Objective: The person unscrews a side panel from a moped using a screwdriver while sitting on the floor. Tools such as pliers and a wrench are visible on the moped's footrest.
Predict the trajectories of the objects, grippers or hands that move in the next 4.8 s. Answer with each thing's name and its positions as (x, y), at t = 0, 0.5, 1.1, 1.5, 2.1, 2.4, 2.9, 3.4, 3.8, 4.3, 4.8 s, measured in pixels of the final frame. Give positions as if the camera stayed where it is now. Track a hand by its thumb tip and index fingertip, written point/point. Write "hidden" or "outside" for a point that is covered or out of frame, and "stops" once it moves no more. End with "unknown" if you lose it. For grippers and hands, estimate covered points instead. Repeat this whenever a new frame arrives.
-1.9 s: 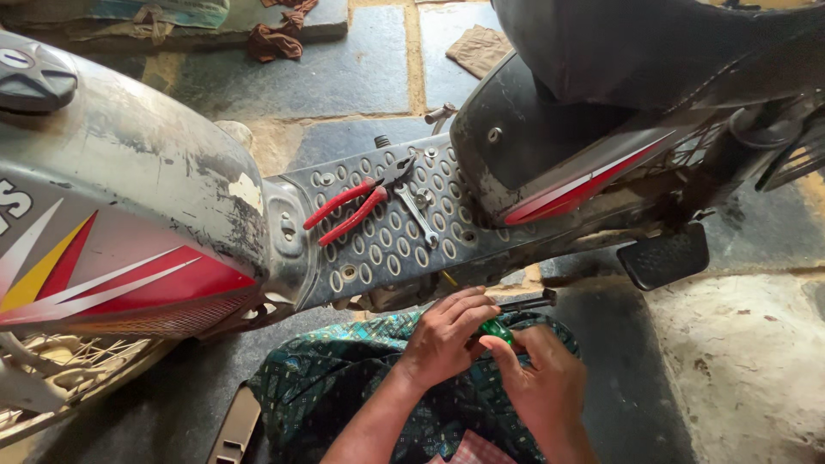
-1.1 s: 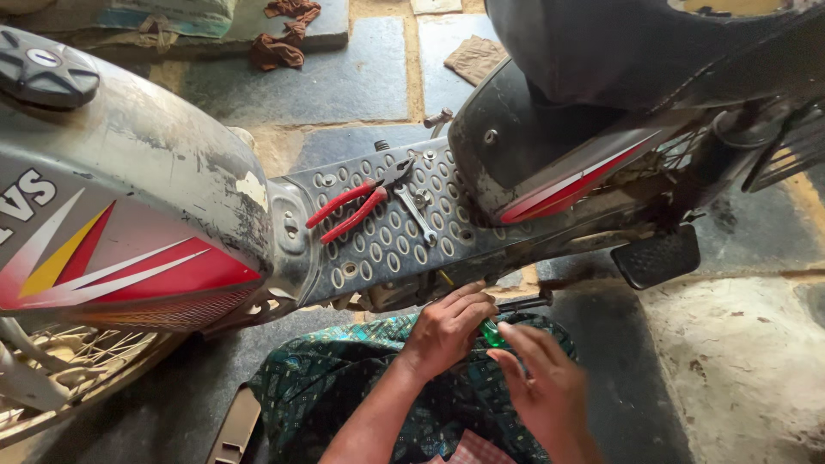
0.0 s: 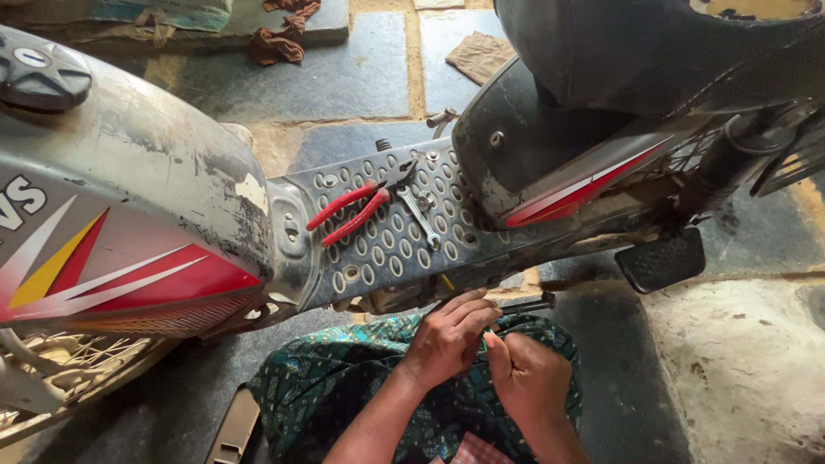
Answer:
green-handled screwdriver: (480, 322) (478, 324) (479, 324) (480, 321) (480, 321) (470, 333) (461, 330) (457, 324) (456, 325) (451, 325) (453, 332)
left hand: (474, 334)/(496, 309) (480, 338)/(491, 312) (475, 333)/(484, 307) (479, 337)/(493, 306) (478, 334)/(491, 304) (488, 338)/(491, 320) (474, 334)/(478, 315) (483, 328)/(472, 299) (483, 319)/(477, 303) (478, 314)/(468, 296) (480, 342)/(462, 322)
right hand: (487, 335)/(513, 367) (483, 358)/(504, 330) (493, 357)/(497, 331) (483, 339)/(515, 361) (482, 349)/(504, 332) (488, 368)/(488, 346) (474, 362)/(475, 338) (455, 352)/(472, 331) (446, 357)/(477, 340) (455, 357)/(456, 336) (443, 359)/(474, 342)

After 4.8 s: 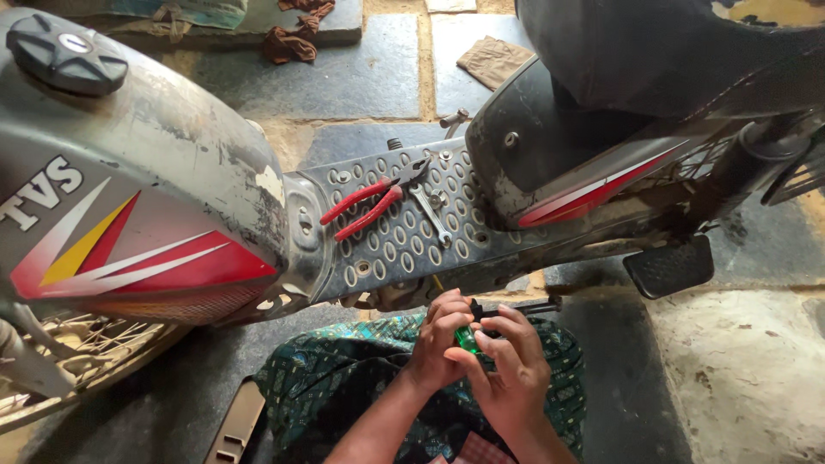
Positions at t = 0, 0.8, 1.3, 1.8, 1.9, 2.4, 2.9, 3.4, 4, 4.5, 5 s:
left hand: (485, 338)/(468, 317) (490, 349)/(469, 314) (475, 340)/(456, 318) (473, 330)/(474, 310) (471, 326)/(480, 306) (490, 330)/(486, 293) (491, 347)/(474, 279) (477, 329)/(449, 290) (472, 336)/(465, 315) (477, 329)/(481, 299) (483, 334)/(475, 279)
right hand: (449, 353)/(480, 337) (471, 350)/(462, 327) (465, 357)/(462, 338) (480, 358)/(471, 333) (486, 353)/(473, 331) (450, 351)/(475, 334) (455, 364)/(457, 335) (457, 363)/(453, 344) (453, 354)/(476, 328) (471, 340)/(483, 324) (444, 356)/(472, 337)

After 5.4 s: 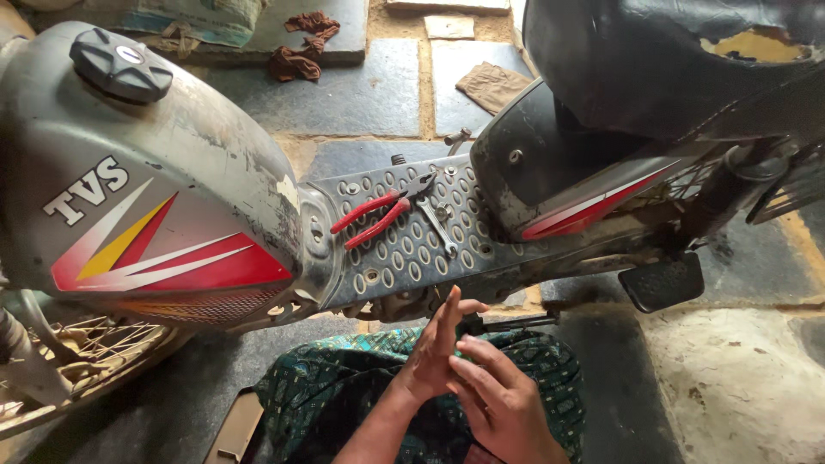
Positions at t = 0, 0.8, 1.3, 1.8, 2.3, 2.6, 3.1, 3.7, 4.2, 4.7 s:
left hand: (483, 358)/(455, 288) (477, 345)/(454, 332) (477, 332)/(468, 313) (482, 330)/(478, 309) (475, 353)/(463, 328) (476, 341)/(456, 312) (480, 355)/(456, 311) (480, 360)/(471, 336) (474, 341)/(479, 304) (475, 348)/(464, 323)
right hand: (454, 384)/(454, 357) (446, 363)/(473, 348) (461, 356)/(465, 333) (477, 346)/(476, 313) (426, 378)/(456, 345) (440, 385)/(446, 350) (456, 387)/(442, 359) (448, 372)/(478, 348) (484, 360)/(469, 330) (442, 367)/(455, 345)

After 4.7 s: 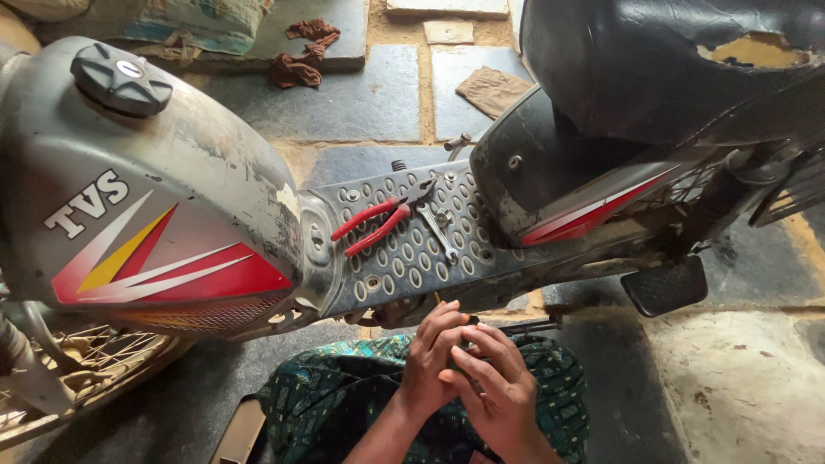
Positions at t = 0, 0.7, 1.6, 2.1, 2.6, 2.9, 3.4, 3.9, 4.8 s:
left hand: (478, 352)/(467, 327) (470, 348)/(462, 319) (477, 363)/(446, 320) (473, 369)/(450, 355) (473, 354)/(466, 334) (468, 348)/(467, 324) (473, 354)/(454, 316) (476, 356)/(450, 329) (468, 345)/(470, 317)
right hand: (445, 371)/(458, 349) (435, 397)/(459, 356) (462, 386)/(452, 363) (446, 381)/(465, 364) (463, 372)/(469, 348) (479, 365)/(467, 344) (472, 365)/(465, 345) (438, 382)/(461, 365) (472, 372)/(474, 344)

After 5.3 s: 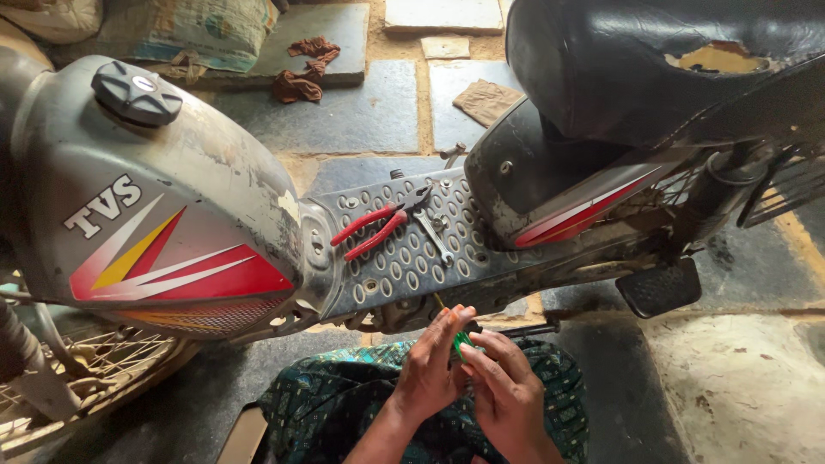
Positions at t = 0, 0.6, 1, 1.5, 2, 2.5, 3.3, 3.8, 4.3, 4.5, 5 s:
left hand: (466, 351)/(454, 312) (471, 356)/(455, 339) (467, 351)/(460, 333) (462, 349)/(464, 329) (471, 355)/(453, 341) (474, 361)/(457, 348) (474, 360)/(460, 343) (465, 352)/(464, 339) (474, 359)/(455, 342) (472, 359)/(453, 346) (469, 354)/(462, 343)
right hand: (474, 366)/(466, 345) (458, 370)/(474, 350) (471, 369)/(467, 347) (478, 365)/(470, 343) (469, 362)/(476, 342) (459, 371)/(481, 355) (461, 368)/(473, 353) (461, 374)/(470, 345) (464, 370)/(470, 350) (461, 368)/(476, 351) (461, 371)/(479, 351)

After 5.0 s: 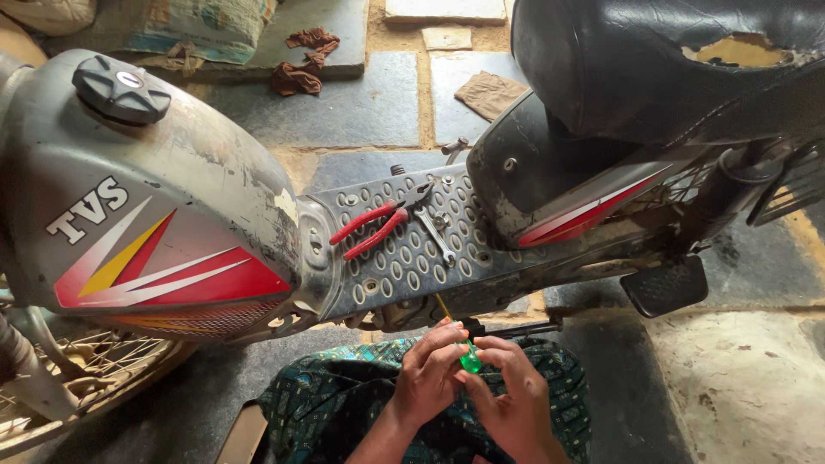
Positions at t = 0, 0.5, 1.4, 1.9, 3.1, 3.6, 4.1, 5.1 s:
right hand: (461, 373)/(480, 352) (462, 372)/(472, 353) (463, 377)/(460, 351) (457, 376)/(466, 356) (461, 376)/(462, 351) (459, 376)/(469, 356) (461, 379)/(482, 352) (462, 373)/(478, 358)

